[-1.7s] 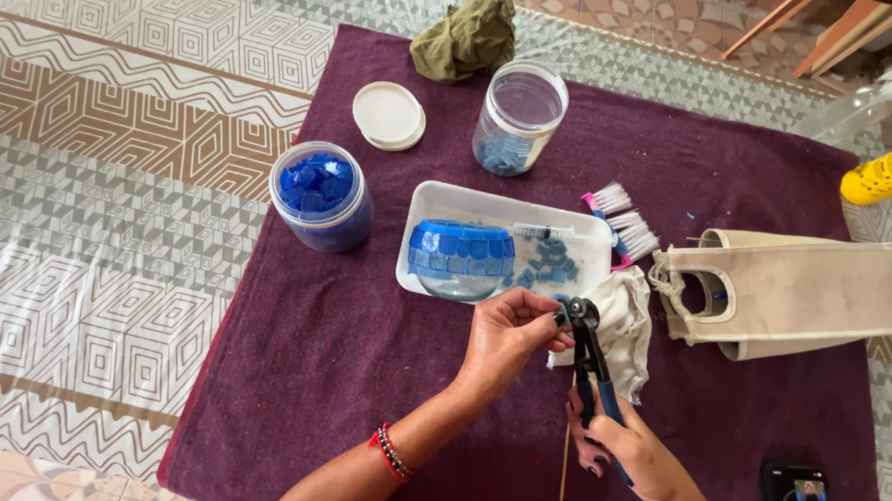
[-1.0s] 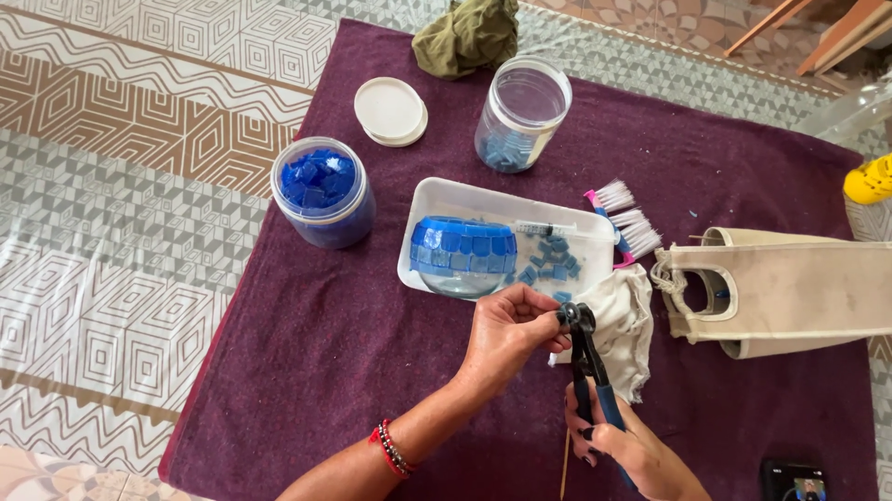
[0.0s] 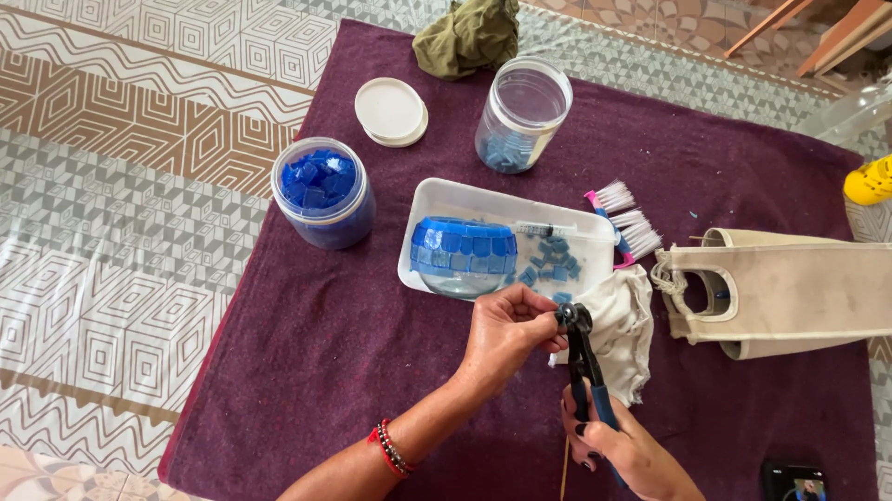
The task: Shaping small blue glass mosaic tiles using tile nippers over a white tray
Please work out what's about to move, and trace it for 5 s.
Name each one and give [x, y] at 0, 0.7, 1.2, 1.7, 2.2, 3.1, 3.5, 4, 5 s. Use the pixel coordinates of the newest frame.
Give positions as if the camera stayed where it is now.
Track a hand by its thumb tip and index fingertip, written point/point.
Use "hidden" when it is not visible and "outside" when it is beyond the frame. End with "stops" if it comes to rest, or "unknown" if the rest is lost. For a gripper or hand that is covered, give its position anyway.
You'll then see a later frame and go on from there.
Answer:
black tile nippers with blue handles: [583, 362] [617, 345] [606, 349] [598, 357] [590, 364] stops
left hand: [557, 319]/[552, 314] [557, 317]/[574, 296] [550, 319]/[563, 281] [560, 326]/[564, 298] [562, 325]/[565, 313] [556, 327]/[564, 312] [557, 325]/[561, 315] [557, 327]/[553, 319] [554, 321]/[556, 309]
right hand: [580, 420]/[561, 411] [604, 412]/[582, 400] [602, 419]/[578, 408] [601, 423]/[571, 402] [598, 434]/[565, 409] [591, 433]/[559, 409] [585, 427]/[561, 405] [586, 431]/[568, 415] [595, 427]/[563, 396]

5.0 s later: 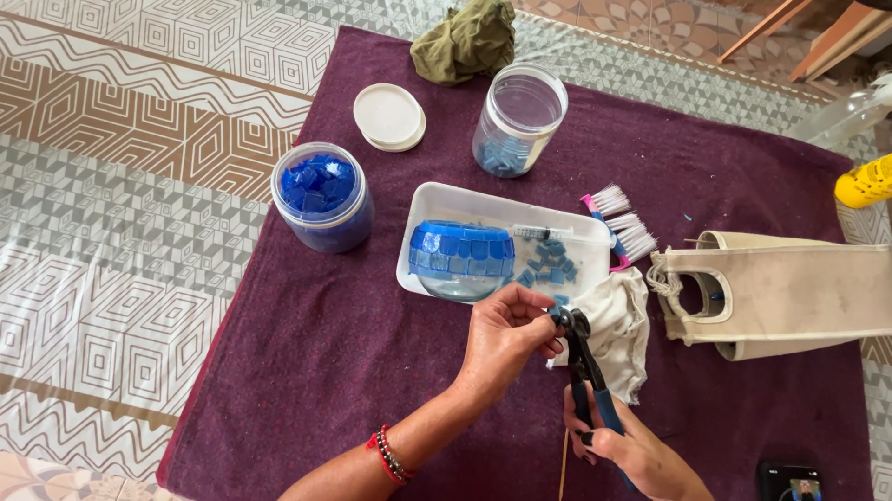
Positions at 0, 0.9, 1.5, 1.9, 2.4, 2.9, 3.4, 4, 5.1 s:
right hand: [592, 428]/[561, 398] [581, 422]/[559, 411] [578, 429]/[565, 420] [589, 430]/[560, 413] [599, 429]/[573, 390] [588, 426]/[560, 409] [585, 426]/[571, 424] [603, 432]/[571, 407] [597, 435]/[564, 414]

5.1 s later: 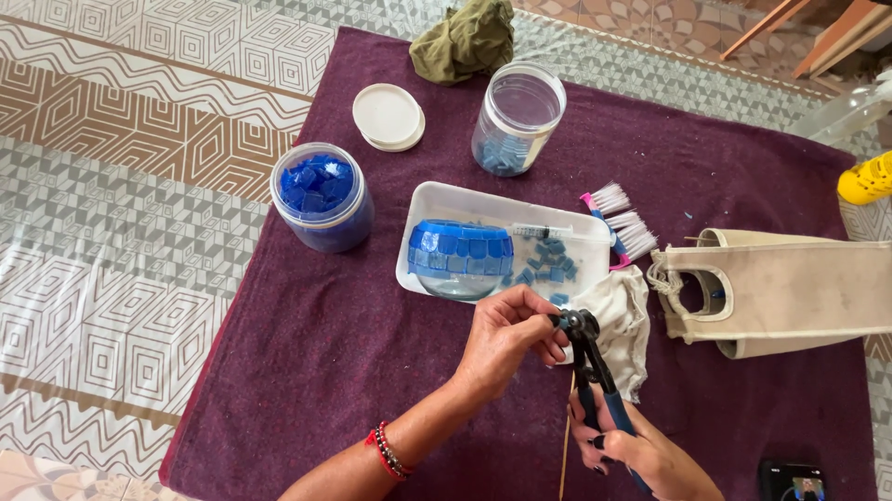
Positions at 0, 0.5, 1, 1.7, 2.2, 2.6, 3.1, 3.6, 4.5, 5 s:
black tile nippers with blue handles: [591, 367] [587, 366] [589, 369] [590, 369] [597, 372] [596, 373] [599, 377] [598, 380] [611, 365] [575, 389]
small light blue glass tile: [559, 319] [555, 317] [557, 319] [556, 320] [561, 322] [560, 323] [561, 328] [561, 334] [577, 324] [583, 330]
left hand: [549, 329]/[552, 320] [549, 326]/[551, 319] [549, 323]/[549, 318] [547, 326]/[548, 321] [551, 327]/[556, 321] [552, 329]/[554, 321] [555, 332]/[557, 328] [551, 336]/[556, 333] [564, 320]/[572, 322] [576, 329]/[593, 331]
right hand: [597, 433]/[564, 412] [586, 428]/[569, 421] [597, 437]/[564, 417] [600, 435]/[573, 388] [612, 438]/[575, 412] [609, 438]/[567, 415] [618, 443]/[582, 415] [616, 448]/[582, 428] [611, 415]/[614, 377] [582, 434]/[594, 364]

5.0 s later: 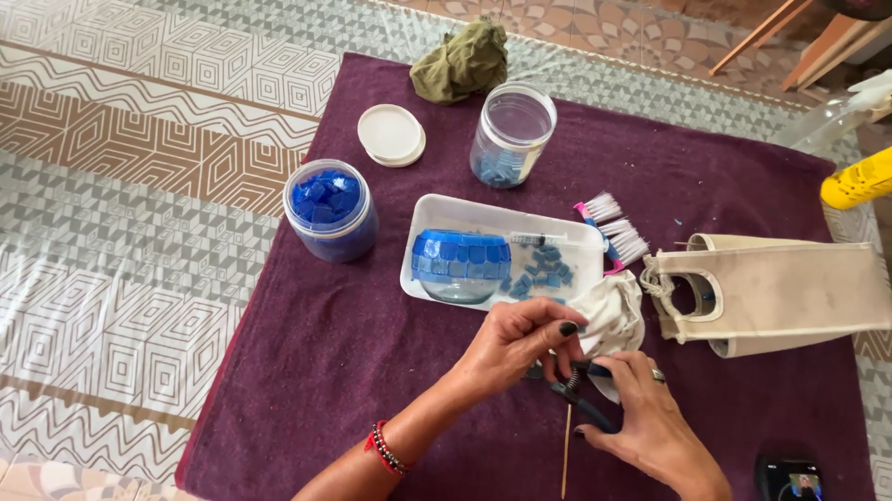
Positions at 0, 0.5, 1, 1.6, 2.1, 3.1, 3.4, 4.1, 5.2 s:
black tile nippers with blue handles: [574, 390] [551, 391] [503, 355] [423, 295] stops
small light blue glass tile: [577, 327] [510, 370] [466, 343] [470, 285] [460, 278] stops
left hand: [570, 326]/[586, 327] [503, 365]/[498, 371] [457, 335]/[452, 345] [437, 300]/[402, 260] [434, 305]/[409, 245] [441, 295]/[421, 238] [436, 303]/[418, 246] [434, 279]/[433, 280] [428, 284]/[436, 282]
right hand: [582, 433]/[592, 365] [592, 386]/[593, 363] [464, 357]/[472, 354] [469, 295]/[476, 291] [459, 286]/[458, 285] [457, 287]/[458, 285] [458, 283]/[461, 282] stops

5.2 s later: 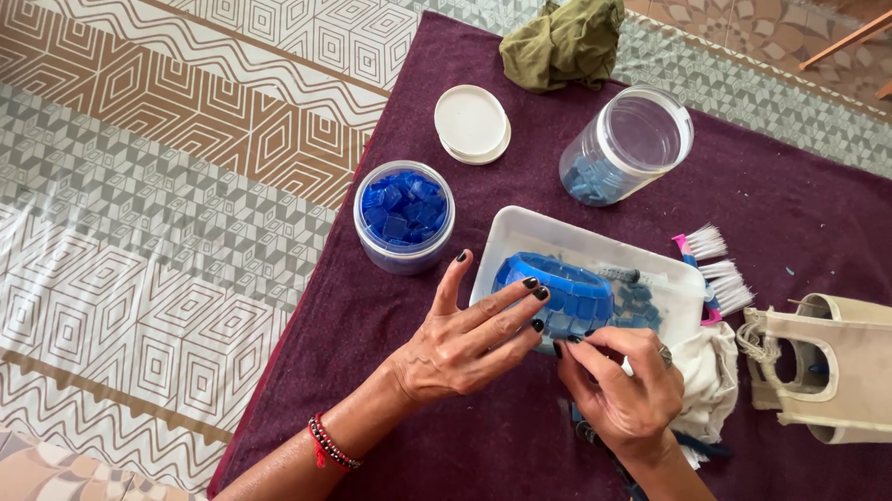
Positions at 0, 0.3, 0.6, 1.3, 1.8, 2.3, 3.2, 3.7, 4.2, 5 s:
left hand: [527, 343]/[532, 337] [535, 347]/[534, 334] [548, 352]/[526, 340] [551, 357]/[531, 322] [553, 355]/[531, 324] [552, 357]/[529, 323] [512, 371]/[520, 369] [540, 413]/[522, 395] [539, 407]/[525, 387] [588, 416]/[556, 395]
right hand: [562, 343]/[571, 344] [597, 394]/[606, 362] [561, 404]/[568, 366] [551, 382]/[558, 343] [550, 396]/[552, 346] [550, 396]/[550, 348] [628, 396]/[634, 364] [562, 393]/[546, 350] [556, 371]/[547, 338] [646, 323]/[639, 306]

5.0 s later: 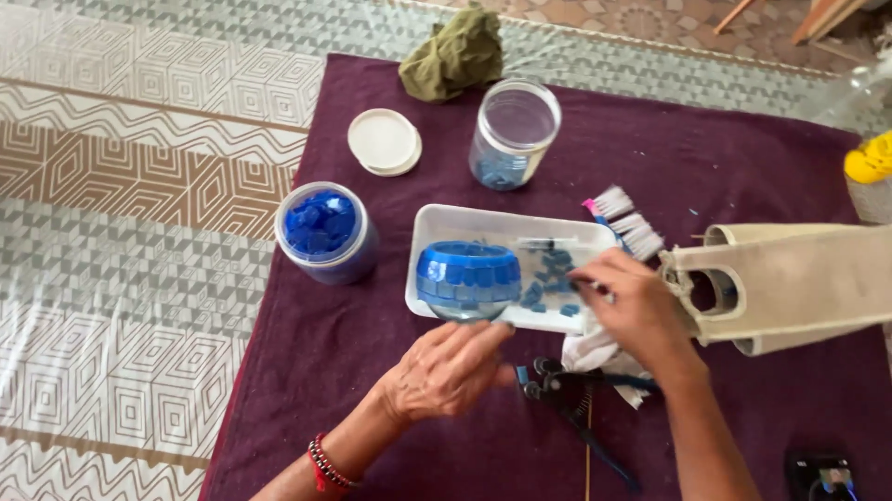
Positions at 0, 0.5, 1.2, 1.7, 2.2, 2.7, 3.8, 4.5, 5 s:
black tile nippers with blue handles: [574, 402] [574, 402] [574, 402] [574, 402] [574, 402] [574, 402] [574, 402] [591, 410] [649, 387]
small light blue glass tile: hidden hidden [562, 345] [548, 355] [551, 362] [535, 360] [551, 357] [543, 352] [544, 353]
left hand: [517, 371]/[490, 358] [580, 359]/[584, 354] [556, 369]/[558, 343] [547, 365]/[542, 347] [549, 371]/[547, 358] [539, 364]/[537, 363] [554, 370]/[555, 348] [546, 364]/[547, 341] [539, 365]/[548, 339]
right hand: [575, 287]/[568, 274] [563, 294]/[562, 289] [569, 350]/[562, 346] [566, 363]/[550, 352] [564, 365]/[559, 362] [550, 364]/[547, 357] [608, 475]/[614, 366] [621, 449]/[624, 369] [638, 419]/[615, 408]

